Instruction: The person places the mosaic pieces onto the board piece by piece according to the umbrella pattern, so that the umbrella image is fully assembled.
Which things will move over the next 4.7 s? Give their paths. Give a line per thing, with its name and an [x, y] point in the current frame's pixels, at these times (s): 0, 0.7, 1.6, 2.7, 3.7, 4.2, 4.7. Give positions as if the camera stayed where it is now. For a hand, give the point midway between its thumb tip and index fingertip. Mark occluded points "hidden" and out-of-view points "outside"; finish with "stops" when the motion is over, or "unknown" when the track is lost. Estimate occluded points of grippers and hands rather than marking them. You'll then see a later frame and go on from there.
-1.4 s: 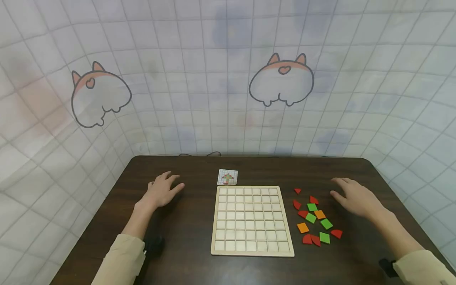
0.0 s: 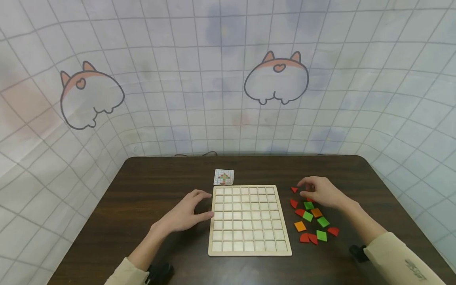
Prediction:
small red triangle tile: [294, 189] [294, 189] [293, 190] [294, 191] [272, 187] [255, 192] [247, 196]
left hand: [212, 202] [213, 220] [214, 227] stops
right hand: [295, 189] [289, 188] [288, 188] [289, 189] [268, 187] [252, 192] [244, 195]

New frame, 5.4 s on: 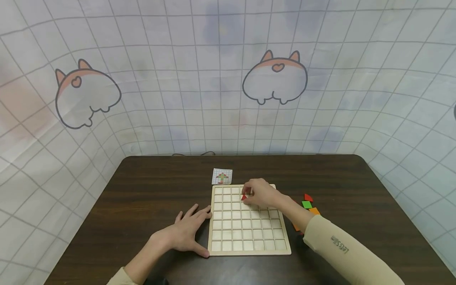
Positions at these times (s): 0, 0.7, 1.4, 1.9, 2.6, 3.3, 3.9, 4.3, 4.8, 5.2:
red quarter-circle tile: [292, 204] [292, 204] [292, 204] [292, 204] [292, 204] [292, 203] [289, 201] [281, 196] [264, 195] [252, 198]
right hand: [242, 196] [242, 197] [251, 194] [264, 192] [285, 195] [288, 200] [286, 198] [280, 195] [265, 193] [253, 197]

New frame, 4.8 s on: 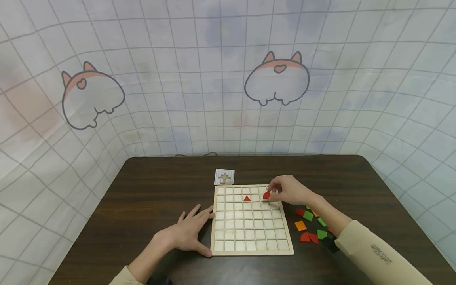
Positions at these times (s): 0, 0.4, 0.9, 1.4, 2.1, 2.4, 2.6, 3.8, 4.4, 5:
red quarter-circle tile: [266, 196] [254, 199] [245, 203] [239, 205] stops
right hand: [267, 194] [255, 197] [246, 201] [241, 204] [238, 204] [238, 204] [238, 204] [271, 191] [295, 199] [300, 201]

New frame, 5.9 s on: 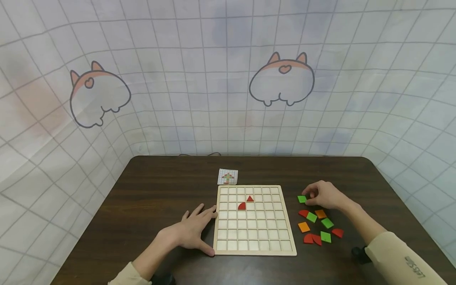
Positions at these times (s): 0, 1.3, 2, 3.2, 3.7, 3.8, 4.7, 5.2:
green square tile: [302, 199] [283, 193] [267, 197] [252, 205] stops
right hand: [300, 197] [282, 192] [266, 196] [251, 202] [251, 204] [250, 204] [261, 201] [283, 197]

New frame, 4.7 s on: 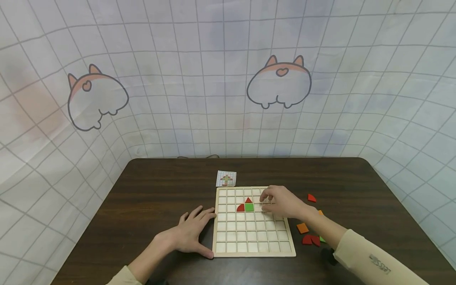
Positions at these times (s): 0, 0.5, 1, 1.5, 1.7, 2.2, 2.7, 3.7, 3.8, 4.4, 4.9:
red quarter-circle tile: [311, 198] [311, 198] [311, 197] [311, 197] [311, 197] [311, 197] [308, 193] [286, 188] [283, 187] [272, 192] [263, 198]
right hand: [259, 203] [281, 198] [299, 194] [307, 195] [307, 196] [307, 197] [304, 193] [282, 188] [280, 187] [268, 192] [261, 197]

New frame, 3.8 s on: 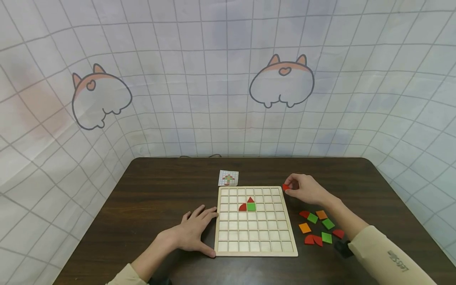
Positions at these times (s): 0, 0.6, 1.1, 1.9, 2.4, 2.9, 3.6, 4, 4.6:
red quarter-circle tile: [286, 187] [274, 191] [265, 198] [260, 205] stops
right hand: [282, 187] [271, 191] [263, 197] [259, 203] [258, 205] [258, 205] [272, 199] [284, 201] [297, 205]

